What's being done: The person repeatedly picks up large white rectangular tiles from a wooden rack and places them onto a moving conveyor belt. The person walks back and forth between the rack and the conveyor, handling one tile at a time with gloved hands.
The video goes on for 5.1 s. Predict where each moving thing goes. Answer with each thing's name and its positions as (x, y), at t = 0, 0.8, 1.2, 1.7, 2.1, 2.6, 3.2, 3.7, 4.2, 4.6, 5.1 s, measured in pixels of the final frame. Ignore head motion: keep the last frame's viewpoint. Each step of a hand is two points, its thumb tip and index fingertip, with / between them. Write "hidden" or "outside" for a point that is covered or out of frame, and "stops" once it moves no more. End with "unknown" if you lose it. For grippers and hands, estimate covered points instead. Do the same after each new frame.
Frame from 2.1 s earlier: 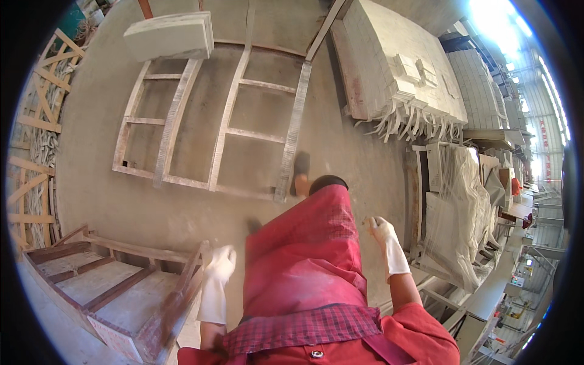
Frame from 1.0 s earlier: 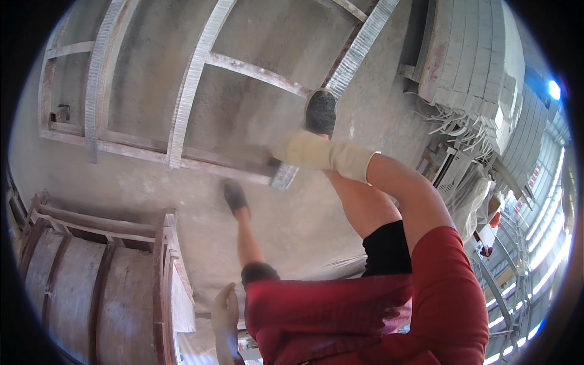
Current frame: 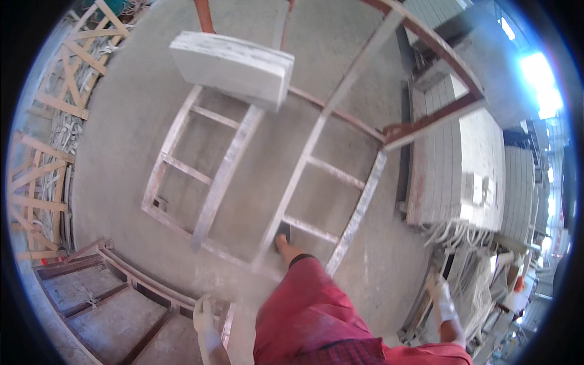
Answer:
white marble tile with grey-veined edge: (226, 76) (226, 76) (226, 76) (225, 78) (220, 95) (218, 105) (261, 166) (356, 274) (383, 363) outside outside
left hand: (207, 302)/(210, 299) (206, 181)/(201, 173) (222, 78)/(219, 66) (219, 78)/(220, 65) (206, 89)/(208, 90) (195, 96)/(196, 98) (218, 145)/(220, 139) (365, 279)/(361, 265) outside (422, 324)/(428, 333) (431, 351)/(431, 358)
right hand: (428, 278)/(429, 278) (362, 280)/(356, 282) (339, 307)/(332, 310) (332, 311)/(322, 314) (323, 306)/(313, 311) (310, 321)/(301, 321) (276, 314)/(269, 313) (344, 263)/(342, 246) (374, 355)/(387, 354) (363, 359)/(372, 355) outside

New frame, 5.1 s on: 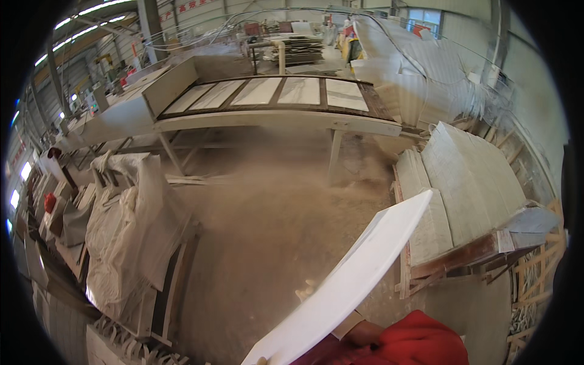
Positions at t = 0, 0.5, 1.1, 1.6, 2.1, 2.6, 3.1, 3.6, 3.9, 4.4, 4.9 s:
white marble tile with grey-veined edge: (345, 283) (366, 225) (362, 152) (357, 115) (360, 88) (374, 98) (377, 104) (376, 101) (375, 114) stops
left hand: outside/(266, 358) (282, 280)/(283, 270) (305, 175)/(298, 172) (310, 122)/(305, 123) (329, 93)/(325, 97) (351, 106)/(348, 113) (358, 113)/(357, 121) (361, 107)/(359, 112) (357, 98)/(355, 101) (371, 119)/(369, 115) (372, 119)/(369, 116)
right hand: (340, 286)/(328, 282) (355, 248)/(346, 243) (365, 182)/(357, 179) (367, 147)/(361, 145) (381, 119)/(376, 119) (394, 110)/(393, 119) (392, 113)/(393, 122) (392, 113)/(393, 121) (392, 110)/(395, 119) (394, 120)/(395, 128) (394, 120)/(394, 127)

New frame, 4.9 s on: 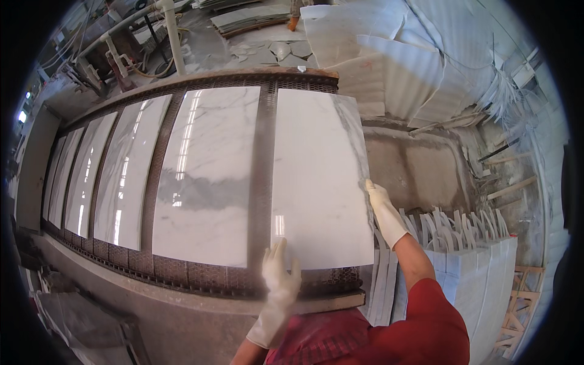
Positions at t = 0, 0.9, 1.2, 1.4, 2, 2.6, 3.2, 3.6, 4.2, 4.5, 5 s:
white marble tile with grey-veined edge: (321, 178) (237, 302) (237, 302) hidden hidden hidden hidden hidden hidden hidden hidden
left hand: (292, 256)/(286, 243) (222, 353)/(232, 357) outside outside (301, 361)/(306, 355) outside outside outside outside outside outside
right hand: (366, 179)/(365, 186) (253, 259)/(244, 252) (179, 295)/(176, 293) (174, 311)/(171, 311) (165, 324)/(170, 321) (186, 357)/(191, 352) outside outside outside outside outside

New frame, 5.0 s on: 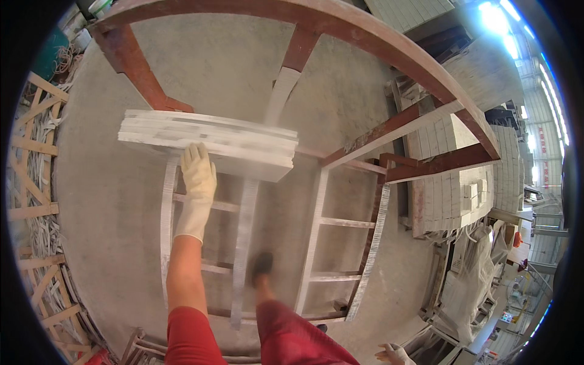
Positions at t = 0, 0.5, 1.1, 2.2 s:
white marble tile with grey patches: (206, 161) (207, 160) (200, 178) (357, 306)
left hand: (211, 164)/(200, 145) (204, 164)/(196, 144) (165, 180)/(168, 177) (330, 327)/(324, 320)
right hand: (386, 344)/(379, 344) (356, 335)/(348, 336) (347, 342)/(338, 342) (350, 350)/(344, 344)

